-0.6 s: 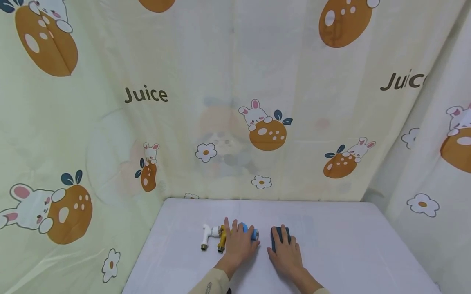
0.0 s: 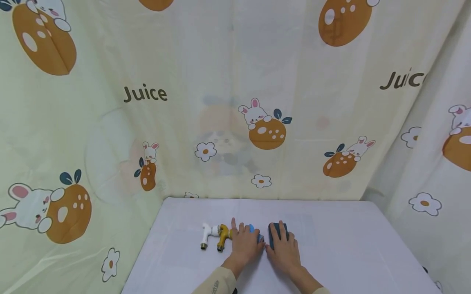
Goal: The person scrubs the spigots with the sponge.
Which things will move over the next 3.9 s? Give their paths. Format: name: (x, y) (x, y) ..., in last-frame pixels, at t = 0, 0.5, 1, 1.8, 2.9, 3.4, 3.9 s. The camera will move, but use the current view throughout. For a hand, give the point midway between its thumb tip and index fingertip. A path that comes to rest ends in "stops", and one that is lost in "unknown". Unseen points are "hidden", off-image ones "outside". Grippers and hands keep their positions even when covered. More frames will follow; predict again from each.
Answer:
blue spigot: (252, 229) (255, 230) (250, 223) (245, 228) (246, 240) (249, 233) (246, 228)
pink and dark green sponge: (278, 233) (278, 228) (269, 225) (255, 225) (256, 222) (267, 221) (261, 221)
left hand: (269, 234) (268, 232) (258, 216) (255, 217) (256, 226) (257, 225) (254, 222)
right hand: (276, 231) (280, 226) (275, 221) (261, 220) (258, 222) (269, 216) (265, 215)

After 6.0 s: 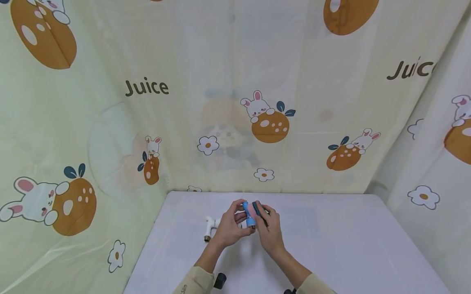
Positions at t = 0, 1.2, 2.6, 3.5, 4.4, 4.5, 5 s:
blue spigot: (249, 216) (252, 215) (247, 208) (251, 214) (238, 204) stops
pink and dark green sponge: (258, 214) (268, 217) (259, 215) (269, 214) (260, 215) (254, 215) (251, 214)
left hand: (258, 213) (260, 213) (259, 210) (260, 212) (246, 201) stops
right hand: (264, 206) (271, 210) (263, 211) (272, 208) (265, 211) (260, 212) (257, 213)

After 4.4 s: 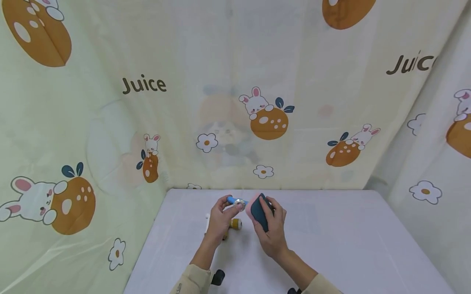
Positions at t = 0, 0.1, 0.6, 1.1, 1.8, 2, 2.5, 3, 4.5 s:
blue spigot: (237, 202) (234, 201) (235, 202) (241, 215) (252, 228) (246, 218) (236, 205) hidden (241, 218)
pink and dark green sponge: (259, 212) (254, 213) (251, 211) (253, 212) (255, 206) (259, 206) (247, 217) (249, 215) (258, 209)
left hand: (245, 198) (245, 198) (246, 199) (249, 204) (256, 212) (249, 207) (245, 199) (251, 203) (250, 211)
right hand: (265, 208) (259, 209) (256, 210) (259, 210) (261, 205) (265, 203) (251, 216) (252, 215) (261, 211)

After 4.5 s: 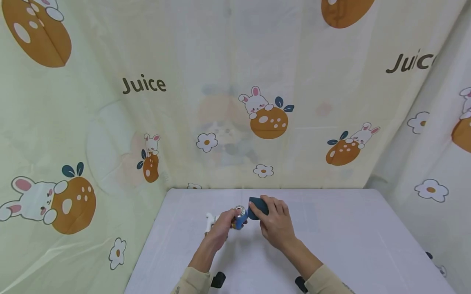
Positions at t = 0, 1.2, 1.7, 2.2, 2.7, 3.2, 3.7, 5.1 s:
blue spigot: (241, 217) (253, 220) (241, 209) (241, 209) (239, 208) (234, 206) (232, 207) (238, 222)
pink and dark green sponge: (258, 208) (267, 208) (258, 213) (256, 216) (259, 217) (264, 216) (250, 217) (259, 215)
left hand: (250, 210) (259, 219) (248, 203) (249, 204) (245, 202) (236, 197) (245, 204) (250, 215)
right hand: (261, 210) (270, 203) (262, 210) (260, 212) (262, 216) (267, 214) (254, 217) (262, 215)

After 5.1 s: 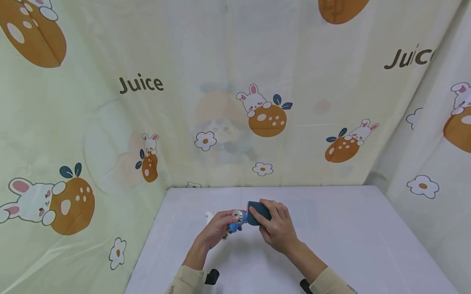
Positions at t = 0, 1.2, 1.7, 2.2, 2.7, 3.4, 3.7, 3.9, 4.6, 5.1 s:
blue spigot: (238, 220) (236, 207) (237, 207) (237, 206) (240, 209) (235, 211) (232, 215) (235, 212) (241, 209) (246, 212)
left hand: (250, 213) (245, 203) (247, 204) (245, 202) (247, 203) (241, 199) (240, 197) (240, 196) (247, 198) (257, 203)
right hand: (261, 214) (254, 214) (255, 214) (256, 213) (259, 218) (263, 214) (256, 211) (254, 211) (262, 202) (266, 202)

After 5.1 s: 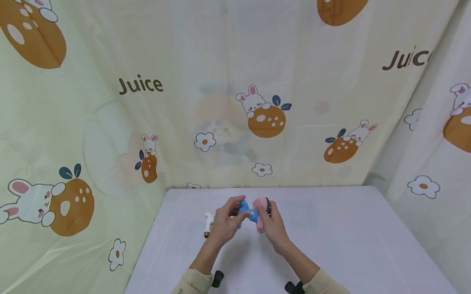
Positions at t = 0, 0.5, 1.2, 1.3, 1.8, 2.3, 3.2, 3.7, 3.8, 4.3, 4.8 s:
blue spigot: (246, 212) (251, 217) (239, 208) (241, 211) (244, 216) (237, 236) (234, 252) stops
left hand: (256, 203) (262, 210) (245, 196) (248, 198) (252, 203) (246, 224) (241, 239) (240, 241) (240, 241) (241, 224) (247, 220)
right hand: (266, 202) (274, 199) (261, 204) (262, 201) (266, 195) (273, 193) (271, 198) stops

